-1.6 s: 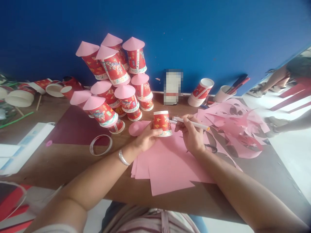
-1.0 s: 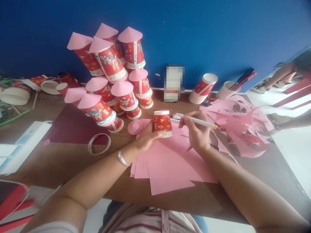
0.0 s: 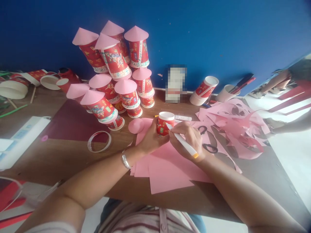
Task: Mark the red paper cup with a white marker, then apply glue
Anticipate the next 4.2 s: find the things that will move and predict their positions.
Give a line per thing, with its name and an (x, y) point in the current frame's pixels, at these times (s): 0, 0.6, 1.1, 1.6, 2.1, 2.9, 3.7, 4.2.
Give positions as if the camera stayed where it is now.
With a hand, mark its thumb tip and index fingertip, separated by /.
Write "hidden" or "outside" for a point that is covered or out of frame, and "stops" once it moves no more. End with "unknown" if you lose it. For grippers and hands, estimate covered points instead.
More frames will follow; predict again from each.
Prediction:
white marker with orange end: (184, 142) (188, 139) (194, 134) (195, 130) (195, 133) (178, 151) (176, 150) (175, 151)
left hand: (176, 137)/(167, 123) (175, 134)/(171, 125) (170, 133)/(171, 126) (168, 132)/(170, 123) (166, 131)/(170, 123) (173, 134)/(166, 123) (175, 137)/(164, 126) (175, 136)/(163, 124)
right hand: (172, 130)/(172, 134) (174, 127)/(175, 131) (178, 124)/(181, 127) (179, 123)/(182, 126) (178, 126)/(182, 130) (168, 137)/(166, 140) stops

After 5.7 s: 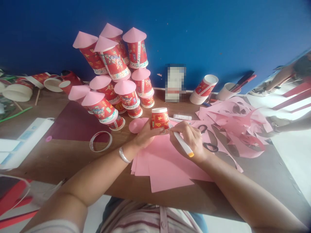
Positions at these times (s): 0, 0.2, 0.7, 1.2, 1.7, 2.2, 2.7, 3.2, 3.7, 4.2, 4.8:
white marker with orange end: (183, 143) (183, 143) (188, 144) (191, 138) (190, 135) (189, 139) (185, 145) (189, 140) (188, 144) (190, 144) (190, 140)
right hand: (175, 129)/(172, 133) (175, 129)/(173, 133) (176, 128)/(175, 133) (176, 126)/(177, 129) (177, 124)/(177, 127) (174, 127)/(175, 131) (173, 132)/(172, 136) (176, 127)/(176, 131) (175, 131)/(174, 135) (176, 130)/(175, 135) (178, 127)/(176, 129)

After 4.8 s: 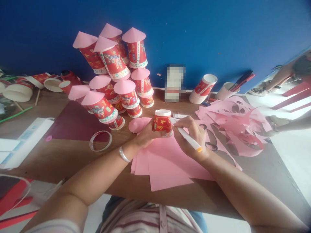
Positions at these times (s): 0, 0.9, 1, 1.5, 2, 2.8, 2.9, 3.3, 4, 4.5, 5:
white marker with orange end: (189, 138) (184, 145) (184, 145) (188, 140) (185, 142) (185, 145) (187, 143) (185, 143) (181, 147) (185, 143) (182, 145)
right hand: (177, 126)/(175, 128) (172, 132)/(172, 136) (172, 132)/(171, 137) (176, 127)/(175, 130) (174, 129)/(173, 134) (174, 131)/(173, 136) (175, 130)/(174, 133) (175, 129)/(172, 133) (172, 135)/(170, 140) (175, 130)/(172, 133) (173, 132)/(171, 137)

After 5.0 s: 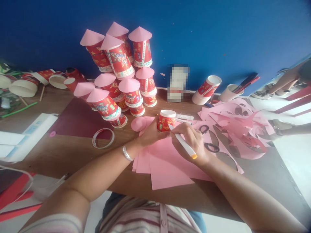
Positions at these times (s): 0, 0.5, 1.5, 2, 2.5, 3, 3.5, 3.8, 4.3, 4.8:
white marker with orange end: (185, 144) (182, 146) (182, 146) (186, 144) (183, 145) (183, 146) (185, 142) (185, 142) (184, 141) (188, 128)
left hand: (177, 133)/(172, 125) (175, 133)/(169, 123) (177, 135)/(168, 120) (177, 133)/(170, 121) (177, 135)/(170, 121) (178, 136)/(169, 122) (171, 129)/(170, 122) (170, 128)/(168, 122) (171, 130)/(167, 126) (169, 126)/(168, 120)
right hand: (176, 131)/(174, 136) (175, 134)/(172, 139) (175, 134)/(172, 138) (177, 130)/(174, 134) (176, 132)/(172, 137) (174, 133)/(171, 138) (175, 132)/(172, 127) (175, 132)/(172, 126) (172, 132)/(170, 127) (181, 126)/(178, 121)

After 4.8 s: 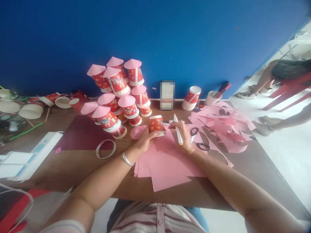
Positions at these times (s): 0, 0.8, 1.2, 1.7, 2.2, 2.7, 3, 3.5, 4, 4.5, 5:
white marker with orange end: (178, 131) (181, 130) (180, 128) (179, 130) (185, 129) (184, 137) (182, 138) (181, 138) (180, 140) (178, 141) (178, 141)
left hand: (162, 131)/(162, 127) (163, 133)/(164, 128) (165, 135)/(164, 129) (164, 134)/(165, 127) (165, 134)/(164, 126) (168, 136)/(166, 128) (167, 136)/(167, 131) (168, 135)/(168, 131) (168, 136)/(166, 130) (168, 136)/(166, 128) (166, 135)/(165, 127)
right hand: (172, 130)/(169, 127) (173, 126)/(170, 121) (174, 123)/(172, 121) (172, 126)/(172, 126) (175, 125)/(176, 126) (172, 130)/(173, 131) (171, 131)/(171, 132) (170, 131)/(170, 133) (171, 132)/(170, 134) stops

